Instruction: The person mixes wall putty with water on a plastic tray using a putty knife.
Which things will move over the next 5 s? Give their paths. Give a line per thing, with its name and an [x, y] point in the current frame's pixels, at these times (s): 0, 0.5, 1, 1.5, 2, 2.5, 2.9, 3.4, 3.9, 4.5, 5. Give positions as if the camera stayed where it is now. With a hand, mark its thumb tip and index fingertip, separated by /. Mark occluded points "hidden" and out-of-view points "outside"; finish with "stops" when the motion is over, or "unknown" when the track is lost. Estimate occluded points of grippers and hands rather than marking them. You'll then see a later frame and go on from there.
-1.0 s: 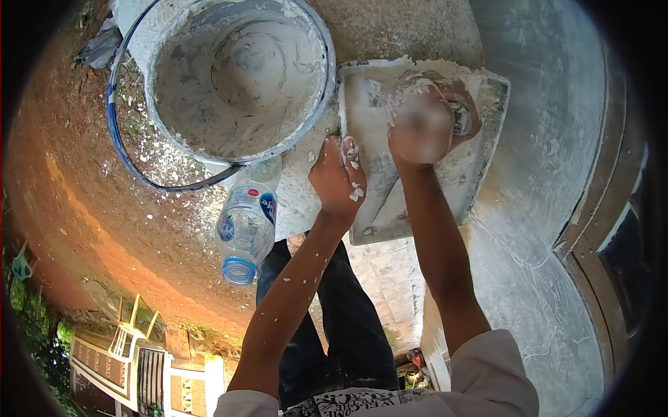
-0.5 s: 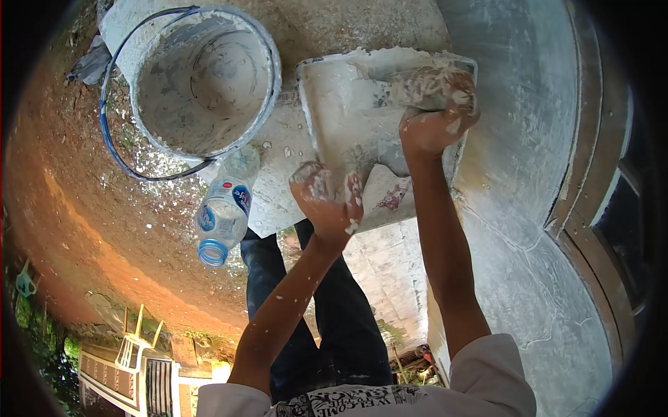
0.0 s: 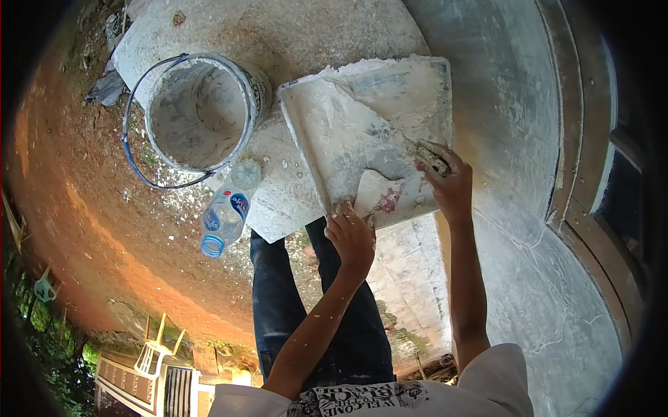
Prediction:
putty knife with handle: [402, 143] [378, 124] [360, 95] [363, 102] [395, 107] [434, 134] [442, 180] [437, 161] [424, 164] [415, 174] [410, 168]
red putty-covered scraper: [379, 195] [379, 195] [385, 196] [382, 190] [372, 169] [376, 169] [364, 153] [350, 142] [341, 141] [354, 135] [374, 148]
left hand: [367, 219]/[343, 205] [361, 223]/[349, 215] [369, 221]/[355, 214] [374, 216]/[357, 200] [394, 197]/[363, 194] [393, 191]/[372, 188] [377, 182]/[377, 167] [365, 168]/[366, 153] [358, 165]/[356, 150] [361, 159]/[364, 149] [369, 169]/[376, 153]
right hand: [419, 162]/[425, 148] [393, 139]/[399, 118] [376, 109]/[379, 88] [379, 116]/[377, 92] [417, 114]/[424, 95] [461, 145]/[462, 137] [480, 197]/[478, 193] [466, 177]/[466, 174] [457, 172]/[456, 171] [452, 187]/[451, 191] [438, 179]/[441, 178]

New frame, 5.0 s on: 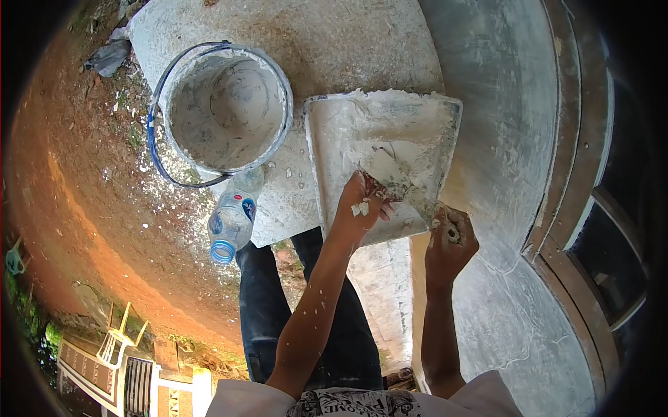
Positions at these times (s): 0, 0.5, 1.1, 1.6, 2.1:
putty knife with handle: [417, 198] [408, 185] [390, 155] [399, 133] [407, 174]
red putty-covered scraper: [384, 173] [390, 188] [377, 195] [367, 176] [357, 171]
left hand: [380, 193]/[387, 179] [385, 202]/[390, 188] [371, 219]/[367, 205] [367, 202]/[358, 186] [356, 191]/[345, 176]
right hand: [441, 211]/[443, 211] [434, 199]/[434, 197] [410, 169]/[420, 162] [400, 148]/[410, 135] [402, 194]/[397, 172]

